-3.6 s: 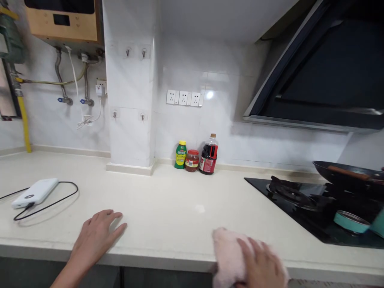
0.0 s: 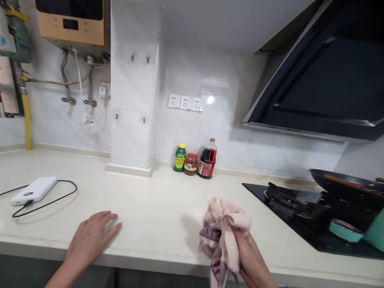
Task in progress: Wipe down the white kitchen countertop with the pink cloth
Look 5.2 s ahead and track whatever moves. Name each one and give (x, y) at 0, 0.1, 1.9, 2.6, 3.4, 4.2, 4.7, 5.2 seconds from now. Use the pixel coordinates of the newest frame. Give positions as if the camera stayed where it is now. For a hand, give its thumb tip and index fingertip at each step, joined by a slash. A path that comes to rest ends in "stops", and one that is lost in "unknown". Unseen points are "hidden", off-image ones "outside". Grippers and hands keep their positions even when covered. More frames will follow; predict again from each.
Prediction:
pink cloth: (223, 236) (226, 231) (256, 242) (167, 229) hidden (141, 217) (239, 213) (199, 210)
left hand: (118, 224)/(117, 218) (117, 224)/(117, 218) (118, 225)/(117, 217) (118, 226)/(118, 219) (124, 229)/(124, 219) (120, 224)/(121, 211) (121, 226)/(121, 218) (125, 225)/(123, 215)
right hand: (229, 224)/(224, 220) (233, 217)/(226, 215) (263, 254)/(257, 239) (167, 242)/(165, 225) unknown

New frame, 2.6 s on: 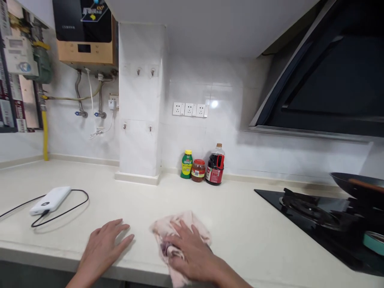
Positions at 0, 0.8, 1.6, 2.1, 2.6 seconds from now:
pink cloth: (177, 240) hidden (150, 226) (253, 222) (209, 219)
left hand: (128, 236)/(128, 229) (133, 239)/(134, 229) (130, 234)/(130, 220) (131, 236)/(131, 228) (134, 235)/(132, 224)

